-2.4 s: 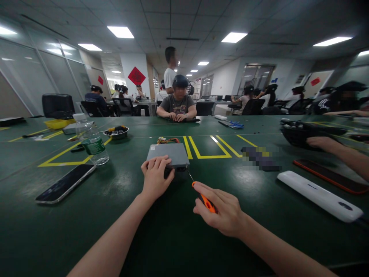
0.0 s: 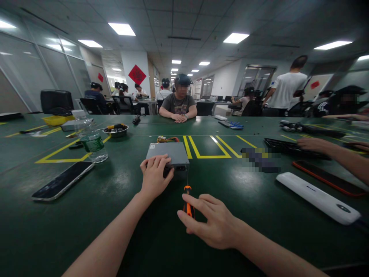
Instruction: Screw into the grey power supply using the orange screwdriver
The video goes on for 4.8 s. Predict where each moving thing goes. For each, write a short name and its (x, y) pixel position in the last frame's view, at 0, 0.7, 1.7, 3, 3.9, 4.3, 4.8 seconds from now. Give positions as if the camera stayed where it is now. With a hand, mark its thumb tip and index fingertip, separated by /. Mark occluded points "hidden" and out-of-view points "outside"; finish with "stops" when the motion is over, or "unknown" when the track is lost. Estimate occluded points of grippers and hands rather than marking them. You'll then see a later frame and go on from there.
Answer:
right hand: (191, 227)/(182, 216) (191, 228)/(188, 216) (190, 230)/(190, 214) (191, 230)/(185, 211) (188, 232)/(186, 212) (192, 225)/(190, 213) (191, 227)/(190, 212)

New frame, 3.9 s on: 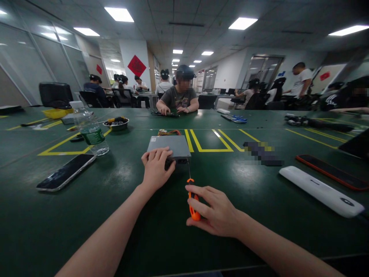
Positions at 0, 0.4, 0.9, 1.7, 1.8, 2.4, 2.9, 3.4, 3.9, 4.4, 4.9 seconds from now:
orange and black screwdriver: (191, 190) (195, 189) (197, 189) (196, 190) (195, 190) (199, 190) (189, 190) (181, 194) (180, 193) (181, 194) (184, 192)
right hand: (190, 222)/(188, 204) (194, 216)/(192, 204) (193, 218)/(192, 203) (193, 208)/(191, 197) (195, 203)/(191, 195) (194, 198)/(195, 198) (188, 201)/(187, 198) (179, 228)/(176, 206) (181, 228)/(177, 207) (184, 226)/(179, 206) (189, 222)/(183, 201)

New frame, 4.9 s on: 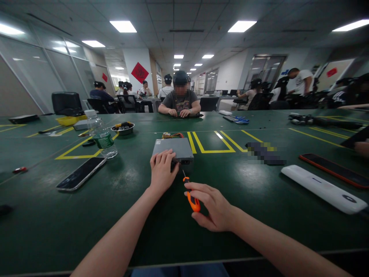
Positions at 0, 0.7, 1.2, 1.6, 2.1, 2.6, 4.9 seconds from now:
orange and black screwdriver: (189, 188) (184, 191) (181, 192) (184, 191) (186, 191) (186, 192) (182, 180)
right hand: (193, 214)/(188, 196) (185, 222)/(180, 204) (183, 223)/(176, 208) (184, 223)/(180, 205) (187, 220)/(183, 203) (185, 224)/(183, 203) (183, 191)/(177, 186)

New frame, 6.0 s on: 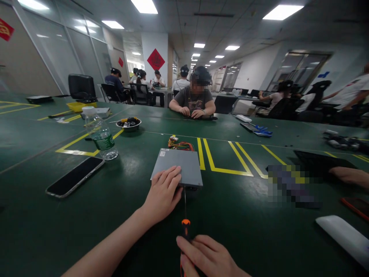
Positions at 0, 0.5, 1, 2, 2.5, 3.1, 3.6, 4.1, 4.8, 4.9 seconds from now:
orange and black screwdriver: (186, 233) (187, 243) (190, 244) (178, 272) (182, 273) (180, 276) (188, 271) outside (205, 273) (212, 271)
left hand: (181, 188)/(183, 179) (182, 189)/(184, 180) (179, 193)/(183, 182) (176, 199)/(179, 190) stops
right hand: (189, 257)/(177, 247) outside/(178, 265) (193, 274)/(186, 250) outside/(178, 261) outside/(180, 267) outside/(180, 268) outside/(187, 257) outside/(183, 272) outside/(202, 262) outside/(207, 257)

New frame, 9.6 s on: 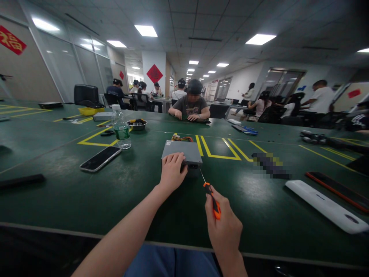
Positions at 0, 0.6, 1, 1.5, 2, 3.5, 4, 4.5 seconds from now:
orange and black screwdriver: (209, 193) (200, 193) (199, 193) (192, 193) (196, 193) (194, 190) (187, 190) (193, 189)
right hand: (208, 199)/(209, 192) (202, 202)/(198, 196) (201, 201)/(196, 195) (192, 202)/(186, 198) (193, 199)/(195, 191) (193, 201)/(191, 193) (185, 203)/(182, 191) (190, 203)/(192, 191)

